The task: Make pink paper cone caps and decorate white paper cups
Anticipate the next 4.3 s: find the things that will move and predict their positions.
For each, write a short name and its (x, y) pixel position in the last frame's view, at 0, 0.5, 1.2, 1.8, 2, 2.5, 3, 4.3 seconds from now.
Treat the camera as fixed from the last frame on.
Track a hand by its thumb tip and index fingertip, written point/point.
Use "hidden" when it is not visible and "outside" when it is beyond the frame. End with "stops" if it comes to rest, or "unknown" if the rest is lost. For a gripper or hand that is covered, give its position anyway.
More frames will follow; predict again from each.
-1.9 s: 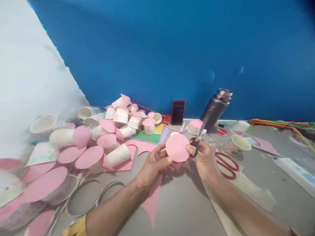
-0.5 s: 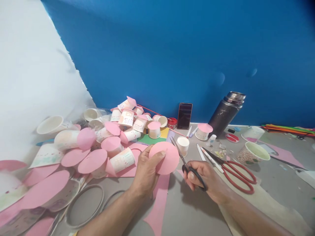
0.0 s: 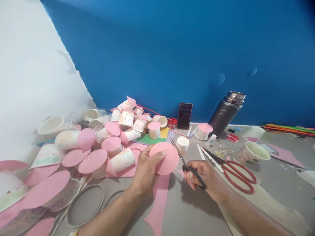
pink paper circle: (164, 158) (164, 159) (163, 157) (165, 159) (167, 161) (177, 179) (170, 169) (165, 164)
black-handled scissors: (187, 167) (186, 167) (185, 166) (187, 163) (190, 161) (193, 159) (187, 166) (185, 168)
left hand: (167, 151)/(164, 147) (167, 150)/(164, 148) (165, 148)/(163, 145) (168, 150)/(165, 148) (171, 154)/(167, 152) (185, 175)/(181, 169) (176, 162)/(176, 162) (170, 156)/(169, 160)
right hand: (184, 174)/(190, 182) (182, 175)/(190, 183) (184, 172)/(188, 183) (186, 167)/(188, 180) (192, 166)/(189, 177) (184, 174)/(187, 168) (186, 174)/(190, 183) (183, 175)/(192, 182)

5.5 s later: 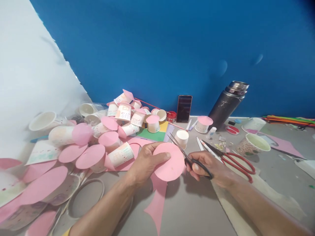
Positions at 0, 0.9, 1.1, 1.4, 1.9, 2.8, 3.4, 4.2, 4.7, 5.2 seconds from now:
pink paper circle: (169, 162) (168, 161) (168, 161) (171, 165) (171, 165) (167, 174) stops
black-handled scissors: (188, 159) (189, 160) (188, 160) (190, 152) (185, 157) (189, 168) stops
left hand: (173, 155)/(175, 150) (172, 154)/(173, 150) (172, 155)/(173, 151) (175, 159)/(174, 153) (176, 154)/(174, 160) (177, 166)/(175, 168) stops
right hand: (190, 166)/(192, 173) (189, 167)/(194, 173) (187, 169)/(195, 173) (186, 164)/(187, 163) (180, 170)/(185, 170) (192, 179)/(196, 182) (192, 181)/(195, 182) (193, 179)/(195, 182) (190, 180)/(196, 181) (189, 180)/(197, 182)

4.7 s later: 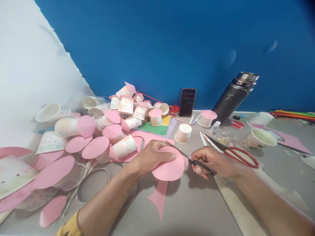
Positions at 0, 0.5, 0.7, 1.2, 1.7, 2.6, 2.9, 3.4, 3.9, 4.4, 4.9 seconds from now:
pink paper circle: (169, 163) (168, 163) (168, 163) (179, 159) (184, 149) (180, 145) (179, 146) (180, 151) (181, 151) (180, 152) (181, 156)
black-handled scissors: (190, 160) (191, 160) (191, 160) (192, 144) (200, 139) (196, 141) (195, 143) (192, 145) (191, 143) (191, 144) (190, 146)
left hand: (179, 158)/(176, 159) (178, 157)/(176, 158) (178, 157)/(176, 158) (181, 154)/(178, 156) (174, 151)/(172, 134) (181, 149)/(171, 135) (180, 149)/(175, 144) (179, 149)/(177, 153) (180, 150)/(178, 154) (180, 150)/(177, 155) (179, 154)/(174, 161)
right hand: (192, 171)/(197, 173) (191, 172)/(199, 173) (190, 170)/(199, 172) (185, 162)/(186, 155) (190, 150)/(192, 147) (184, 152)/(189, 143) (185, 154)/(189, 146) (185, 156)/(188, 149) (185, 156)/(187, 148) (182, 158)/(186, 149) (182, 157)/(186, 150)

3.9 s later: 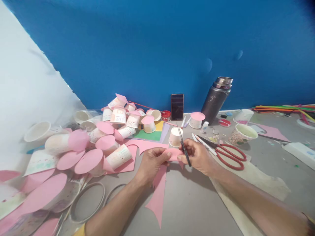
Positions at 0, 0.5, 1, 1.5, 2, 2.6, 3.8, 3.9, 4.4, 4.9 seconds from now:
black-handled scissors: (183, 146) (183, 146) (182, 148) (185, 144) (187, 145) (189, 144) (182, 150) (182, 150) (184, 148) (189, 140)
left hand: (173, 153)/(172, 158) (173, 153)/(171, 159) (173, 157)/(168, 164) (178, 162)/(174, 167) (179, 163)/(176, 167) (178, 164)/(176, 165) (174, 165)/(171, 168) (172, 165)/(170, 168) (169, 156)/(175, 154) (170, 156)/(168, 160)
right hand: (178, 159)/(180, 151) (176, 161)/(179, 151) (175, 160)/(179, 153) (176, 158)/(181, 152) (176, 158)/(182, 151) (176, 156)/(183, 149) (173, 165)/(180, 157) (174, 164)/(180, 156) (182, 157)/(184, 152) (180, 151)/(183, 145)

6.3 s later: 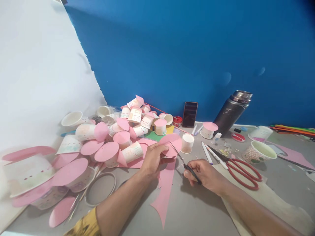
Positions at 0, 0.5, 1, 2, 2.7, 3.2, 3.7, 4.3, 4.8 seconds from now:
pink paper circle: (170, 145) (170, 144) (170, 144) (170, 144) (183, 155) (186, 158) (186, 158) (184, 159) (183, 158)
black-handled scissors: (187, 166) (186, 165) (186, 166) (186, 166) (203, 147) (204, 147) (204, 146) (200, 149) (198, 151)
left hand: (170, 148)/(164, 152) (170, 144)/(169, 145) (170, 144)/(168, 148) (168, 144)/(164, 149) (180, 156)/(177, 164) (182, 157)/(177, 166) (183, 157)/(180, 166) (187, 162)/(184, 164) (185, 163)/(183, 160)
right hand: (181, 175)/(191, 181) (180, 173)/(192, 183) (180, 174)/(193, 184) (182, 175)/(193, 182) (192, 157)/(194, 155) (195, 159)/(196, 157) (195, 159)/(199, 159) (189, 159)/(193, 157) (188, 162)/(193, 162)

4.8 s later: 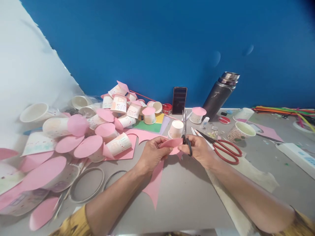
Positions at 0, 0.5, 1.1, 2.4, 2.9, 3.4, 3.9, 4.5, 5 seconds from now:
pink paper circle: (172, 144) (169, 144) (170, 144) (163, 137) (166, 141) (169, 143) (169, 145) (172, 148) (173, 158)
black-handled scissors: (186, 136) (186, 137) (178, 158) (175, 156) (176, 160) (176, 160) (176, 160) (176, 160) hidden
left hand: (174, 149)/(171, 147) (174, 147)/(171, 153) (176, 145)/(172, 150) (169, 140)/(163, 146) (172, 143)/(167, 150) (174, 145)/(170, 150) (175, 143)/(173, 150) (171, 149)/(171, 139) (170, 157)/(178, 152)
right hand: (177, 148)/(182, 147) (177, 146)/(182, 147) (170, 162)/(175, 163) (179, 161)/(180, 158) (175, 148)/(177, 153) (175, 147)/(178, 153) (175, 147)/(179, 153) (178, 151)/(185, 156) (179, 157)/(185, 162)

